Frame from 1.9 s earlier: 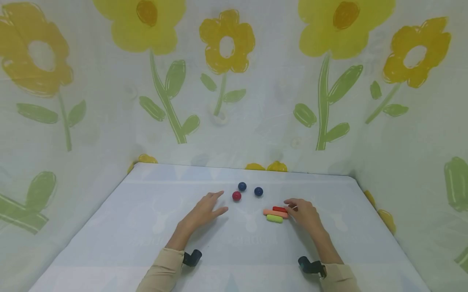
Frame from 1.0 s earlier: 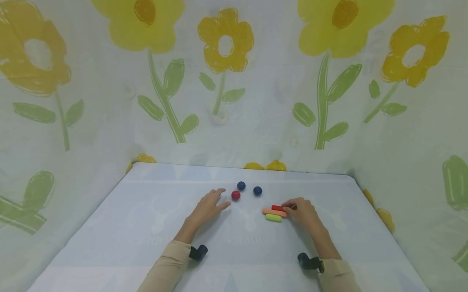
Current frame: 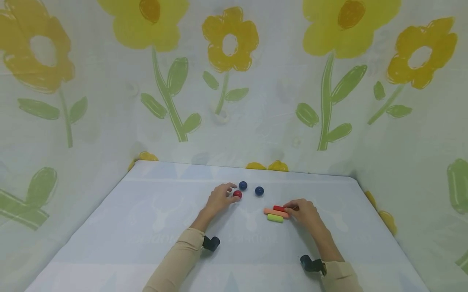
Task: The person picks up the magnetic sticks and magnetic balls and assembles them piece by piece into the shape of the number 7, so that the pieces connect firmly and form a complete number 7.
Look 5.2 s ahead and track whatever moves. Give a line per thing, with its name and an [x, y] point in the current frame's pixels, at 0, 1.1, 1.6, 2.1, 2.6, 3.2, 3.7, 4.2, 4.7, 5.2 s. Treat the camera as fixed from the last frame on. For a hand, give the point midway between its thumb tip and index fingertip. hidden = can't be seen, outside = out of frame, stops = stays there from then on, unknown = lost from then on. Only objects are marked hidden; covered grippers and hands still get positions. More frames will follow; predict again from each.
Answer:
red magnetic ball: [238, 195] [238, 194] [238, 196] [240, 202] [241, 207] stops
left hand: [237, 194] [238, 196] [239, 197] [241, 204] [242, 209] stops

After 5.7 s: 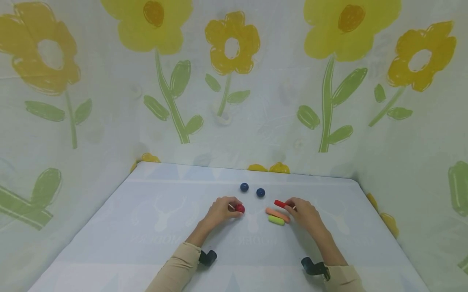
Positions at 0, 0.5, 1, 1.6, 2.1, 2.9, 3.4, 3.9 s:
short red magnetic stick: [281, 204] [276, 204] [271, 207] [267, 210] [264, 211] [258, 211] [255, 212] [252, 212]
right hand: [285, 209] [280, 208] [275, 211] [270, 214] [267, 215] [261, 215] [258, 216] [255, 217]

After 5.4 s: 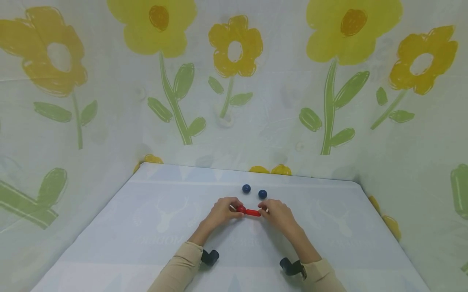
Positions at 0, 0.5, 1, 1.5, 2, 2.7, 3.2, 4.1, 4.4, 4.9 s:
right hand: [257, 213] [260, 208] [260, 202] [257, 200] [258, 202] [262, 201] [263, 200] [266, 201] [264, 202] [262, 205]

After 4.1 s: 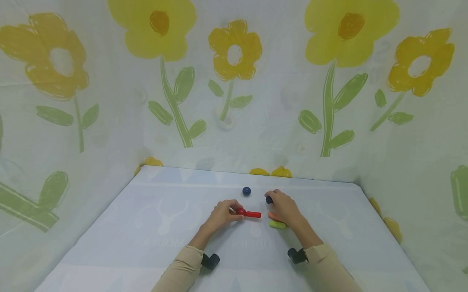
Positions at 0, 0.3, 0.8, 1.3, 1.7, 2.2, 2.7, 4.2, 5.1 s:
dark blue magnetic ball: [270, 200] [268, 201] [266, 204] [266, 206] [264, 207] [262, 210] [263, 212] stops
right hand: [266, 203] [264, 204] [262, 207] [262, 210] [261, 211] [259, 213] [260, 215] stops

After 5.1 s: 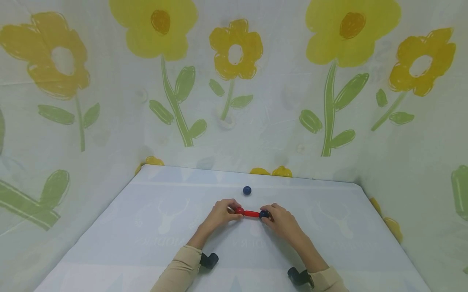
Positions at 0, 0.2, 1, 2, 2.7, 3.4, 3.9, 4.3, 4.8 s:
right hand: [260, 217] [261, 216] [269, 217] [275, 221] [277, 217] [275, 211] [271, 211] [267, 210] [267, 211]

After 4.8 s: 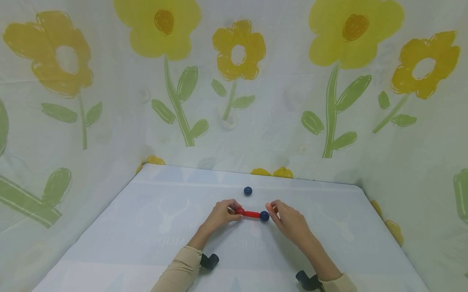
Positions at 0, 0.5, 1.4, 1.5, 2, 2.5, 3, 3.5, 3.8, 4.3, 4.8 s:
long peach magnetic stick: [272, 212] [270, 218] [268, 227] [267, 228] [267, 233] stops
right hand: [268, 212] [266, 217] [264, 223] [264, 224] [263, 228] stops

